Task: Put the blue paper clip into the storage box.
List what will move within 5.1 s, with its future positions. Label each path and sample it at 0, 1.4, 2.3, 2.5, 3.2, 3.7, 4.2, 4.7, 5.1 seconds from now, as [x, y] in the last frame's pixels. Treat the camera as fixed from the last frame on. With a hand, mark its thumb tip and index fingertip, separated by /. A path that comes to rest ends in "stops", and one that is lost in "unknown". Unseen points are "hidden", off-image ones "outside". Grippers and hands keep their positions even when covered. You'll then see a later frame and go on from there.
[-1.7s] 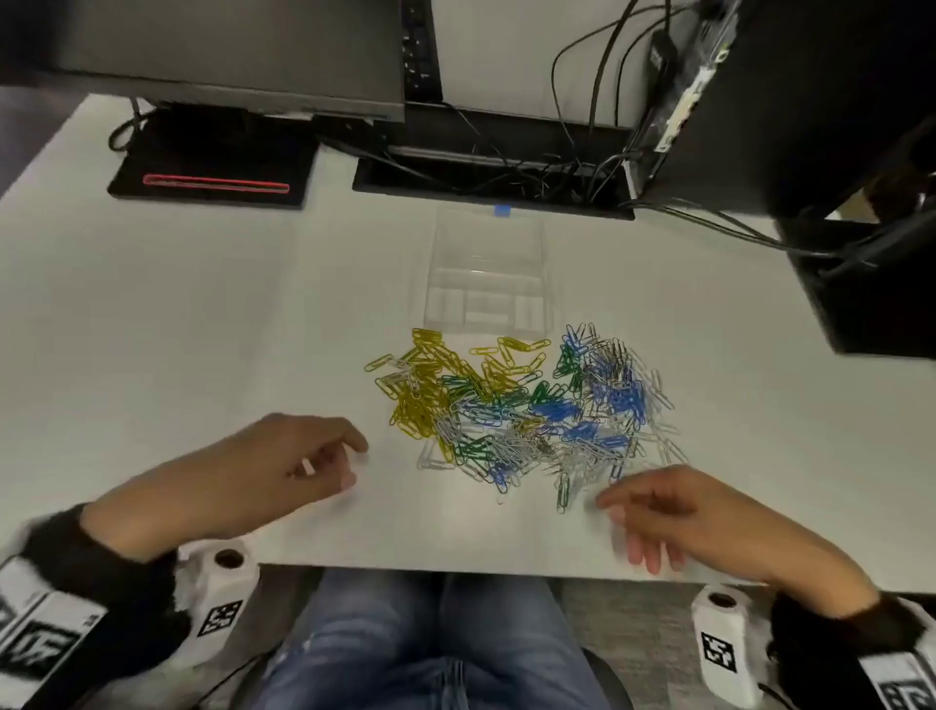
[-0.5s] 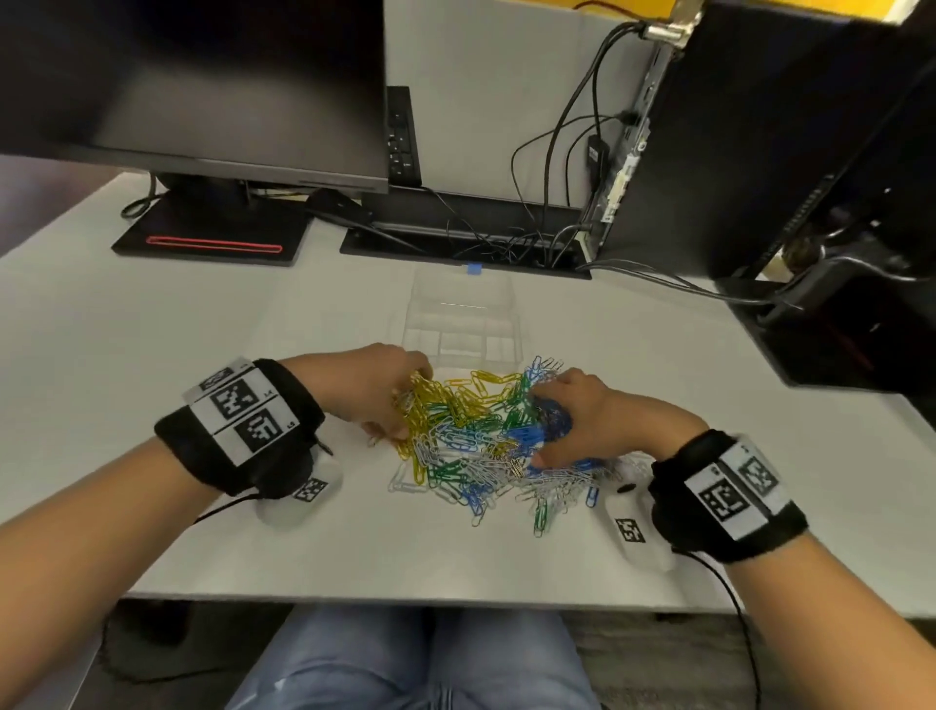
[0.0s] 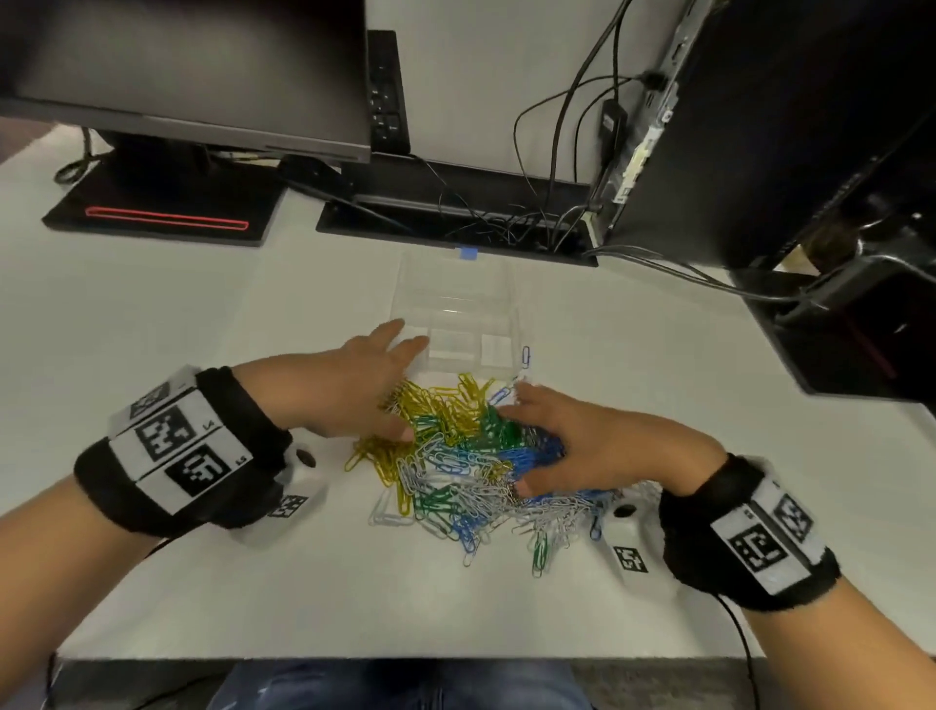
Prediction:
small bunch of blue paper clips: hidden [508, 418] [461, 348] [472, 357] [472, 357] [472, 357] hidden hidden hidden
blue paper clip: hidden hidden hidden hidden [536, 441] [526, 366] hidden hidden hidden
left hand: [415, 432]/[427, 329] [410, 369]/[400, 328] [411, 349]/[402, 319] [431, 362]/[440, 325] [479, 431]/[495, 400] [450, 371]/[454, 352] [416, 339]/[403, 306] [417, 344]/[409, 314] [411, 336]/[411, 293]
right hand: [514, 487]/[498, 401] [512, 430]/[515, 416] [465, 342]/[461, 323] [517, 372]/[505, 349] [539, 454]/[551, 445] [526, 383]/[534, 384] [499, 327]/[470, 332] [512, 349]/[475, 354] [541, 326]/[515, 327]

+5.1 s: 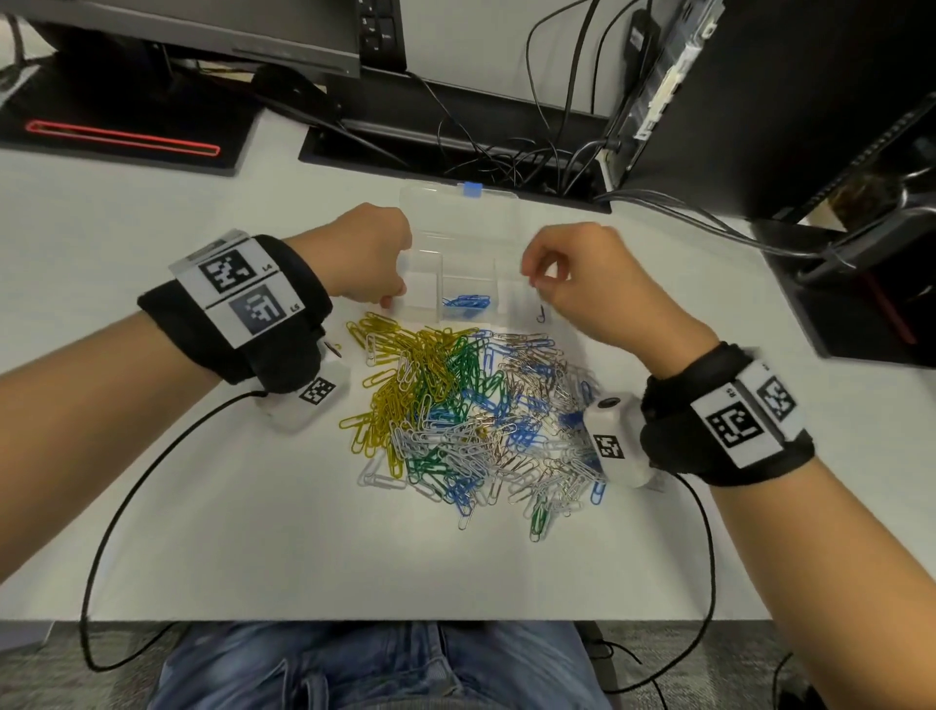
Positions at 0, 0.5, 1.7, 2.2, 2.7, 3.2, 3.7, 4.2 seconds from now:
blue paper clip: hidden hidden hidden [518, 422] [540, 329] hidden hidden hidden
left hand: [405, 284]/[406, 235] [474, 336]/[484, 324] [477, 387]/[471, 390] [455, 277]/[462, 278] [420, 261]/[401, 233] [428, 306]/[419, 267] [420, 292]/[408, 263] [427, 285]/[409, 269]
right hand: [550, 277]/[521, 277] [543, 353]/[545, 345] [549, 428]/[539, 397] [534, 421]/[531, 419] [540, 334]/[540, 338] [512, 289]/[506, 269] [566, 324]/[570, 312] [557, 332]/[570, 335]

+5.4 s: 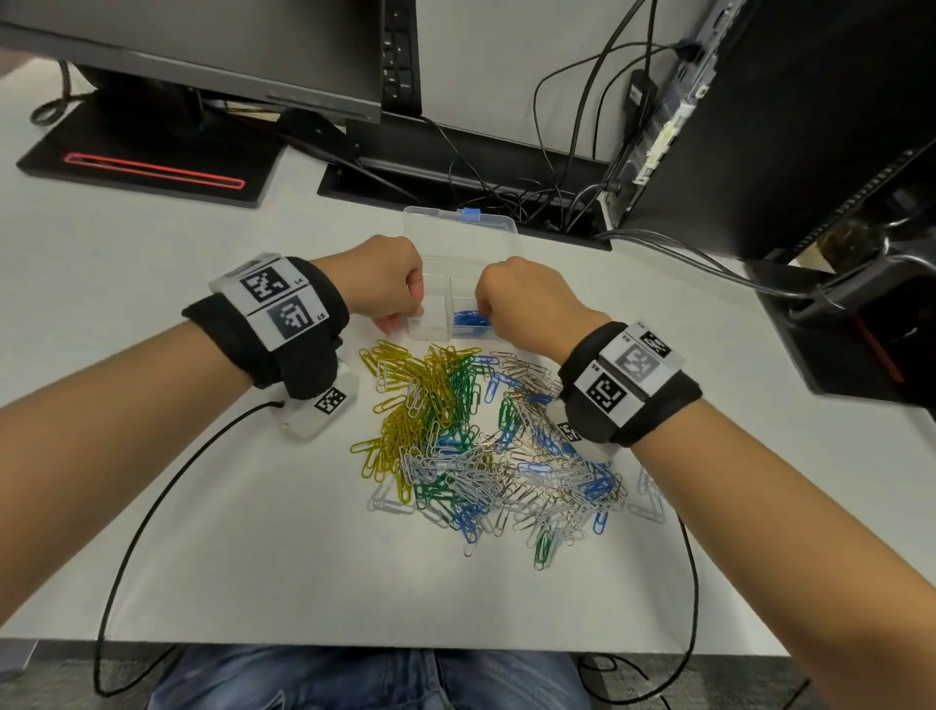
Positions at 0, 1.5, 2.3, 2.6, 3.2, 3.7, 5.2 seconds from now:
blue paper clip: hidden hidden hidden [547, 412] [541, 333] [499, 296] hidden
left hand: [418, 306]/[414, 306] [486, 359]/[504, 326] [479, 418]/[489, 392] [492, 399]/[495, 378] [516, 376]/[511, 349] [488, 336]/[477, 328] [496, 380]/[477, 363]
right hand: [502, 300]/[485, 301] [552, 432]/[538, 377] [578, 441]/[552, 411] [561, 417]/[553, 412] [533, 348]/[531, 344] [495, 315]/[494, 306] [500, 308]/[503, 300]

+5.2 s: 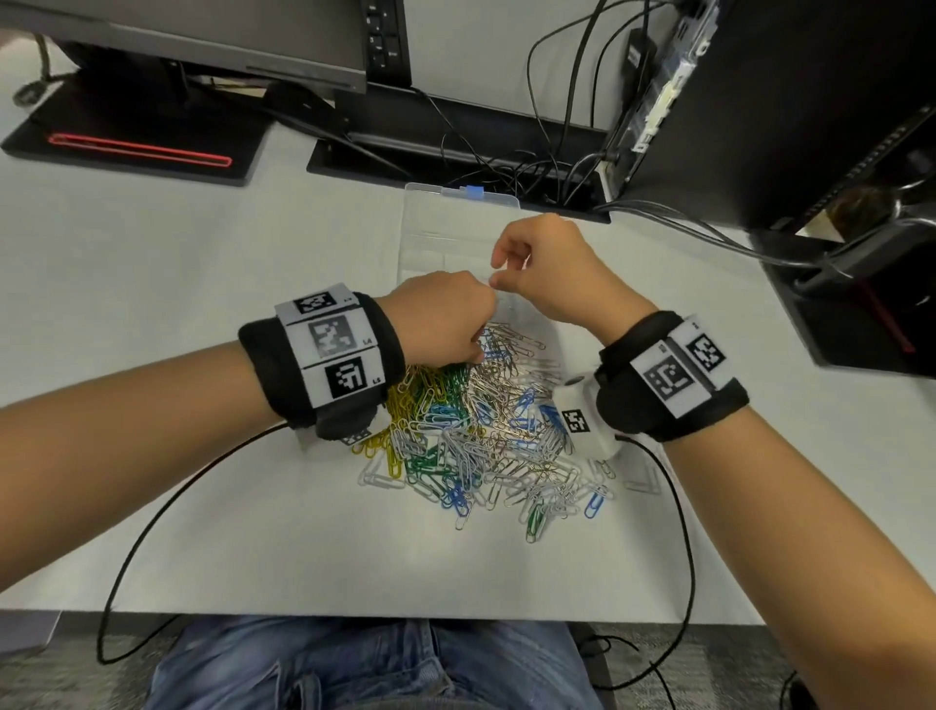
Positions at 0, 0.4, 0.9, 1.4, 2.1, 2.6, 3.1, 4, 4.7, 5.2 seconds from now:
blue paper clip: hidden hidden [532, 353] [494, 259] hidden hidden hidden hidden hidden hidden
blue paper clip: hidden hidden hidden hidden [583, 411] [547, 364] [512, 281] hidden hidden hidden
left hand: [488, 355]/[469, 338] [467, 340]/[463, 358] [469, 305]/[472, 300] [464, 275]/[467, 254] [495, 418]/[533, 409] [514, 369]/[500, 354] [486, 361]/[486, 365] [462, 334]/[471, 302] [466, 374]/[503, 343] [476, 363]/[495, 340]
right hand: [491, 281]/[495, 272] [550, 432]/[562, 405] [534, 363]/[538, 362] [489, 270]/[490, 262] [597, 435]/[601, 414] [559, 364]/[556, 365] [517, 286]/[515, 271] [486, 328]/[489, 312] [516, 271]/[514, 260] [540, 360]/[520, 324]

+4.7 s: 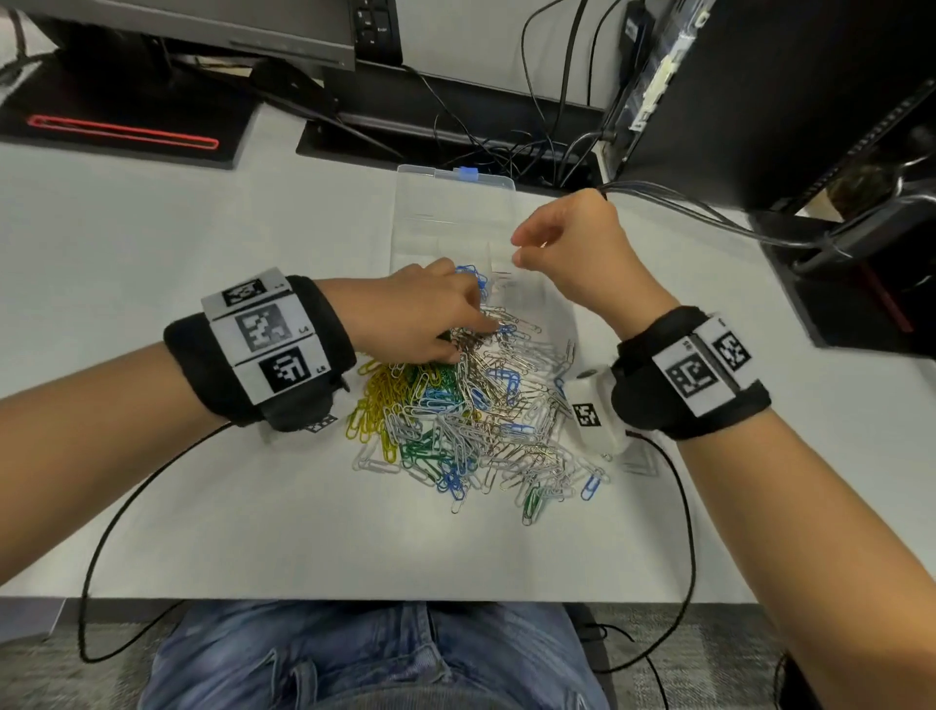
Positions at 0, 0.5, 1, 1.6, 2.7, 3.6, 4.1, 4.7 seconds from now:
blue paper clip: hidden hidden hidden [531, 308] [532, 228] hidden hidden hidden
left hand: [461, 358]/[499, 327] [471, 347]/[491, 324] [454, 364]/[466, 340] [470, 365]/[485, 338] [491, 252]/[488, 233] [474, 359]/[482, 354] [470, 333]/[474, 346] [478, 311]/[479, 318]
right hand: [511, 253]/[509, 242] [537, 343]/[515, 308] [500, 383]/[483, 332] [528, 329]/[527, 325] [525, 239]/[530, 239] [515, 383]/[517, 366] [504, 356]/[515, 354] [536, 361]/[523, 357]

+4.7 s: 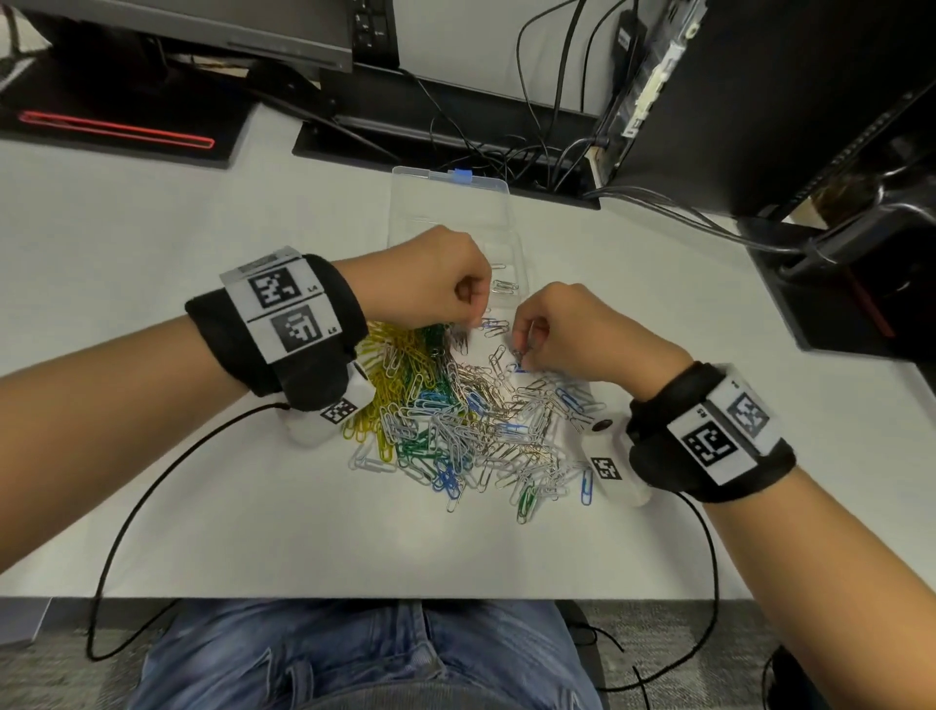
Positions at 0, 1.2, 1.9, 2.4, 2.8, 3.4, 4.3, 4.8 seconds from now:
pile of mixed coloured paper clips: [459, 419] [459, 419] [459, 419] [459, 419] [459, 419] [459, 419] [471, 403] [458, 399]
left hand: [473, 312]/[475, 319] [465, 297]/[467, 297] [462, 309]/[456, 317] [464, 252]/[462, 260] [433, 232]/[417, 220] [453, 374]/[488, 327] [478, 396]/[494, 360] [451, 400]/[441, 368]
right hand: [531, 361]/[517, 357] [520, 295]/[522, 280] [562, 374]/[559, 378] [528, 286]/[518, 285] [465, 265]/[454, 264] [490, 316]/[483, 254] [567, 485]/[588, 433] [547, 384]/[546, 378]

